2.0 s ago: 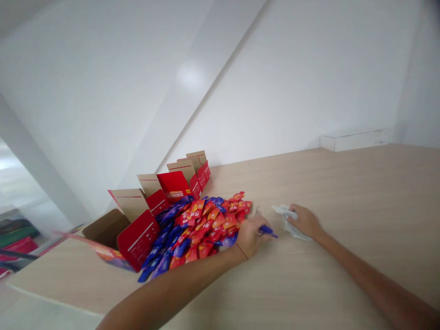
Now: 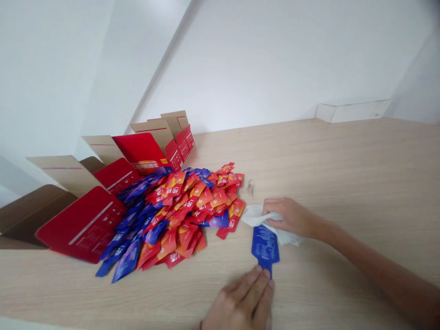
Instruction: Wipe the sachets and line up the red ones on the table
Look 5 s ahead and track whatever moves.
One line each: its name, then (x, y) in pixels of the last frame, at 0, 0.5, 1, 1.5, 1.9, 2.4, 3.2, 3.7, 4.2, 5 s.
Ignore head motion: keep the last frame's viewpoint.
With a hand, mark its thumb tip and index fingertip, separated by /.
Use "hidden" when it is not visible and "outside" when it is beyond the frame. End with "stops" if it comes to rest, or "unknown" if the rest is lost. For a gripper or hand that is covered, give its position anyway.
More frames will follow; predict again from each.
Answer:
blue sachet: (265, 245) (263, 230) (264, 240) (265, 247) (266, 247) (271, 248) (271, 256) (271, 249) (269, 250) (281, 242)
white wiping cloth: (269, 223) (267, 261) (269, 206) (288, 185) (289, 185) (290, 186) (271, 243) (275, 225) (266, 257) (298, 187)
left hand: (266, 304)/(274, 285) (267, 308)/(274, 284) (265, 305)/(274, 284) (256, 273)/(248, 260) (257, 269)/(249, 246) (240, 255)/(254, 247) (269, 306)/(272, 291) (264, 301)/(271, 289) (265, 302)/(271, 291) (283, 264)/(285, 250)
right hand: (267, 220)/(265, 221) (266, 260)/(264, 261) (270, 204)/(266, 204) (288, 180)/(286, 178) (289, 180)/(287, 178) (290, 179)/(288, 177) (270, 242)/(266, 238) (276, 223)/(272, 223) (268, 261)/(263, 259) (299, 183)/(297, 181)

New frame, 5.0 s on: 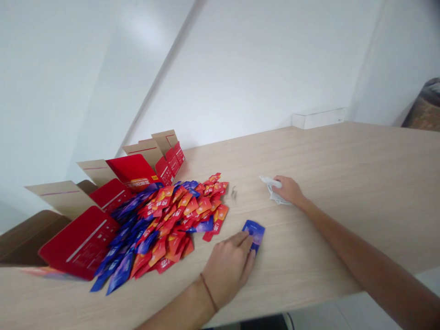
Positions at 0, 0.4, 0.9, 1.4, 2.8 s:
left hand: (253, 253)/(256, 242) (261, 237)/(256, 231) (267, 241)/(258, 230) (268, 242)/(258, 230) (271, 242)/(260, 236)

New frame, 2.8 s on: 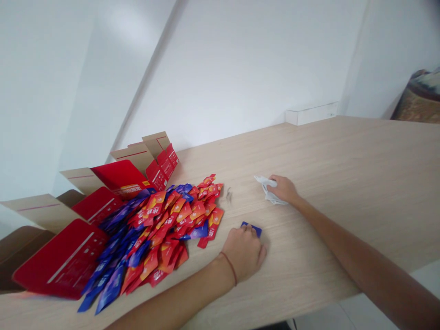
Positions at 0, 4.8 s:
white wiping cloth: (269, 190) (295, 208)
left hand: (267, 246)/(256, 239) outside/(161, 329)
right hand: (268, 185)/(269, 183) (297, 194)/(290, 199)

